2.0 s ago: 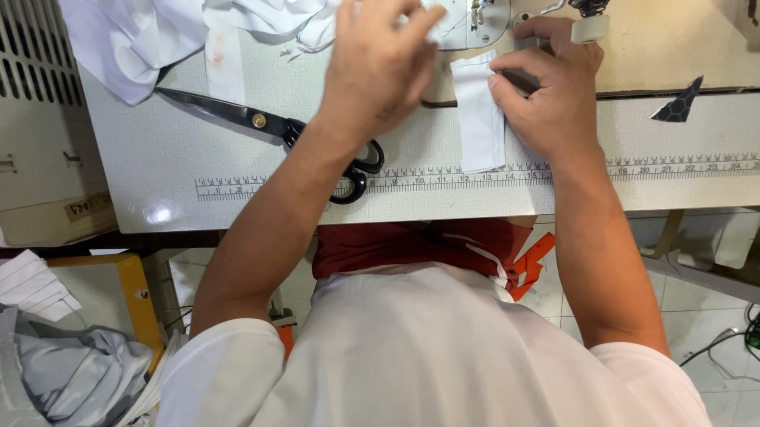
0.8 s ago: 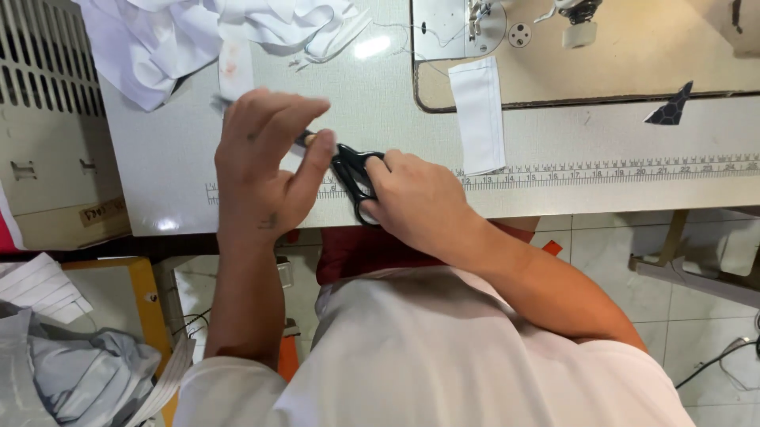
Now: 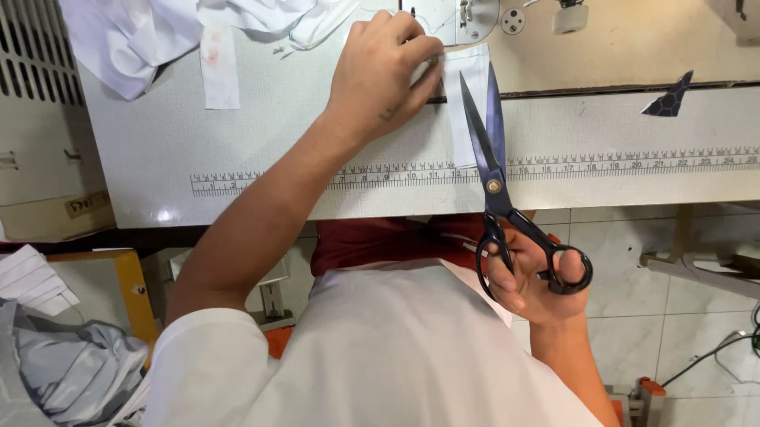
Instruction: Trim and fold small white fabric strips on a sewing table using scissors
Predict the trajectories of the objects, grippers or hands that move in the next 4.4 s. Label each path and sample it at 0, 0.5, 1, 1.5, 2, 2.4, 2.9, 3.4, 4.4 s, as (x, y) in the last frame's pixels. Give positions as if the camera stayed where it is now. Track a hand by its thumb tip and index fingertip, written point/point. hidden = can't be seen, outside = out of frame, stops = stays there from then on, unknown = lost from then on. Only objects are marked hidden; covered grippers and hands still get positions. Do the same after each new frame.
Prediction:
black tailor scissors: (495, 195) (483, 178) (476, 172) (473, 172) (538, 176) (539, 173) (503, 190) (493, 187) (658, 40)
folded white stitched fabric strip: (465, 109) (469, 103) (475, 101) (472, 101) (476, 113) (464, 92) (432, 112) (409, 107) (468, 104)
left hand: (441, 62)/(436, 55) (436, 51)/(433, 54) (436, 55)/(432, 57) (432, 58)/(428, 62) (484, 87)/(458, 70) (441, 84)/(442, 77) (415, 116)/(422, 106) (394, 104)/(393, 99) (436, 45)/outside
right hand: (571, 255)/(491, 242) (555, 232)/(483, 235) (543, 227)/(478, 229) (524, 233)/(478, 228) (575, 246)/(525, 233) (573, 246)/(526, 232) (540, 260)/(498, 248) (530, 249)/(497, 247) (590, 108)/(591, 69)

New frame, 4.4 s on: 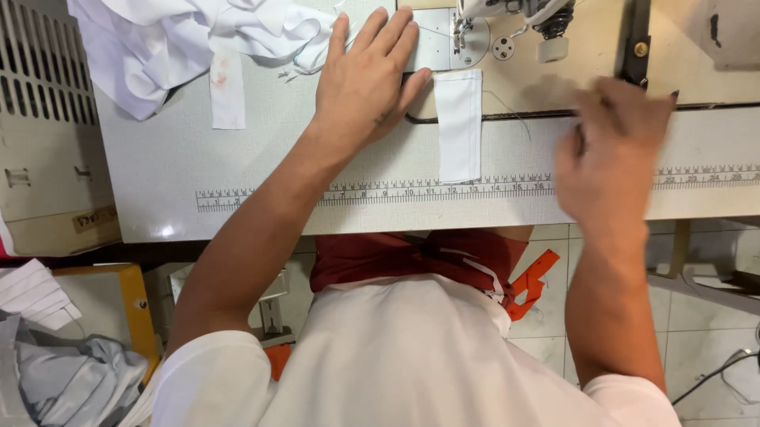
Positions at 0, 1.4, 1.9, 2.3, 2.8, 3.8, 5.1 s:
folded white stitched fabric strip: (458, 126) (453, 97) (455, 99) (450, 98) (450, 96) (447, 84) (447, 84)
left hand: (427, 71)/(413, 26) (442, 87)/(437, 51) (453, 113)/(444, 66) (452, 123)/(455, 60) (452, 110)/(451, 64) stops
right hand: (573, 130)/(572, 94) (466, 92)/(467, 56) (464, 100)/(459, 69) (460, 108)/(455, 77) stops

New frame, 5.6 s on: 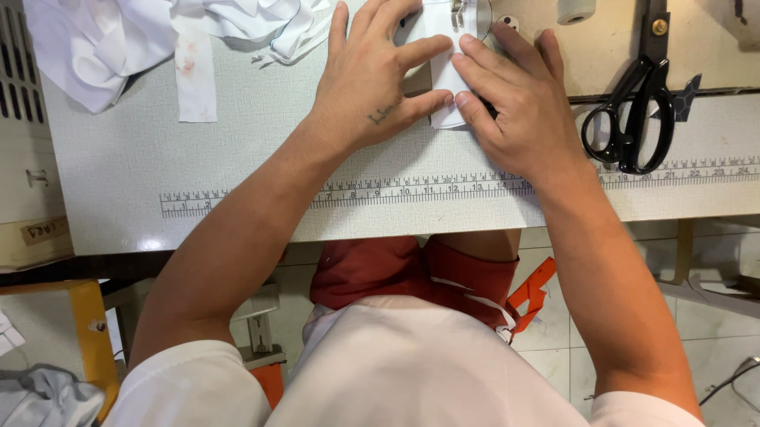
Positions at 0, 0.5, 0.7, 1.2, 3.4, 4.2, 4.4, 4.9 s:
black tailor scissors: (654, 50) (654, 50) (654, 50) (654, 50) (438, 166) (383, 127) (380, 129) (381, 121)
folded white stitched fabric strip: (445, 66) (446, 61) (447, 53) (446, 28) (311, 27) (319, 40) stops
left hand: (451, 94)/(445, 48) (450, 91)/(444, 43) (449, 89)/(444, 43) (449, 82)/(444, 43) (287, 33)/(284, 44) (285, 45)/(293, 44) stops
right hand: (461, 92)/(456, 57) (462, 92)/(456, 58) (463, 91)/(457, 58) (465, 86)/(459, 51) (502, 237)/(443, 193) (416, 181)/(404, 179) (410, 182)/(393, 172) (408, 175)/(392, 168)

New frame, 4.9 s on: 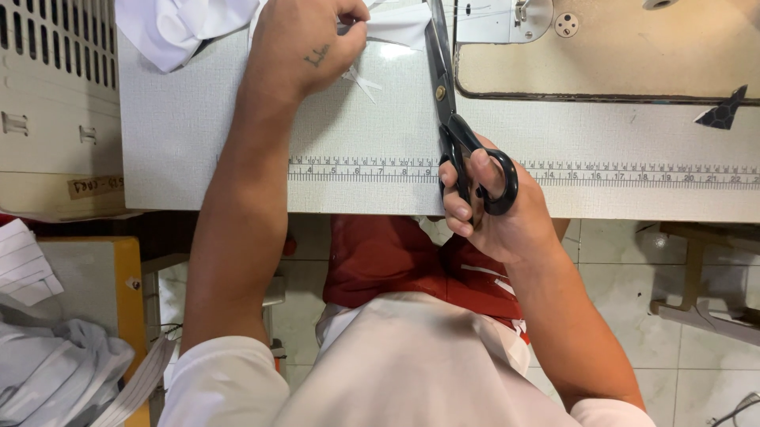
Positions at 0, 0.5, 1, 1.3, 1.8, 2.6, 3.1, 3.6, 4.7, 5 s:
black tailor scissors: (445, 104) (442, 105) (569, 228) (641, 247) (648, 179) (535, 255) (531, 251) (533, 253) (524, 244) (524, 242)
folded white stitched fabric strip: (392, 24) (390, 25) (424, 109) (455, 181) (469, 151) (458, 149) stops
left hand: (357, 26)/(364, 27) (354, 26)/(362, 23) (404, 92)/(414, 91) (490, 160)/(511, 124) (523, 227)/(553, 170) (442, 183)/(455, 176) stops
right hand: (477, 152)/(452, 149) (469, 158)/(445, 127) (642, 314)/(574, 244) (700, 345)/(641, 298) (645, 249)/(661, 203) (587, 339)/(556, 277) (569, 335)/(550, 274) (574, 336)/(551, 273) (563, 328)/(540, 265) (561, 325)/(539, 263)

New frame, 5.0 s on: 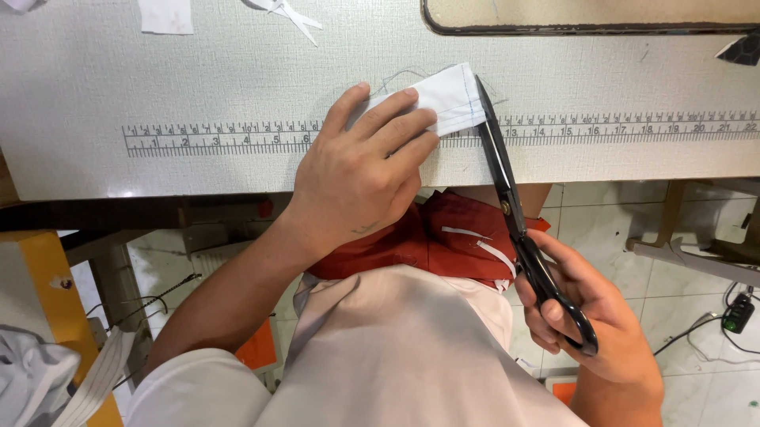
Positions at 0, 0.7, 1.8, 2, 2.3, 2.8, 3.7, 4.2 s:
black tailor scissors: (511, 213) (514, 212) (509, 199) (512, 205) (510, 193) (572, 170) (737, 111) (758, 35)
folded white stitched fabric strip: (431, 102) (431, 102) (429, 103) (430, 103) (429, 103) (429, 108) (500, 68) (516, 10)
left hand: (412, 150)/(428, 140) (412, 150)/(428, 140) (410, 153)/(428, 141) (410, 152)/(427, 142) (410, 152)/(428, 141) (413, 154)/(420, 148) (483, 119)/(490, 48) (500, 46)/outside
right hand: (549, 308)/(527, 234) (558, 306)/(532, 228) (549, 291)/(533, 219) (559, 299)/(534, 224) (557, 287)/(532, 214) (580, 268)/(589, 193) (675, 191)/(734, 150) (704, 125)/outside

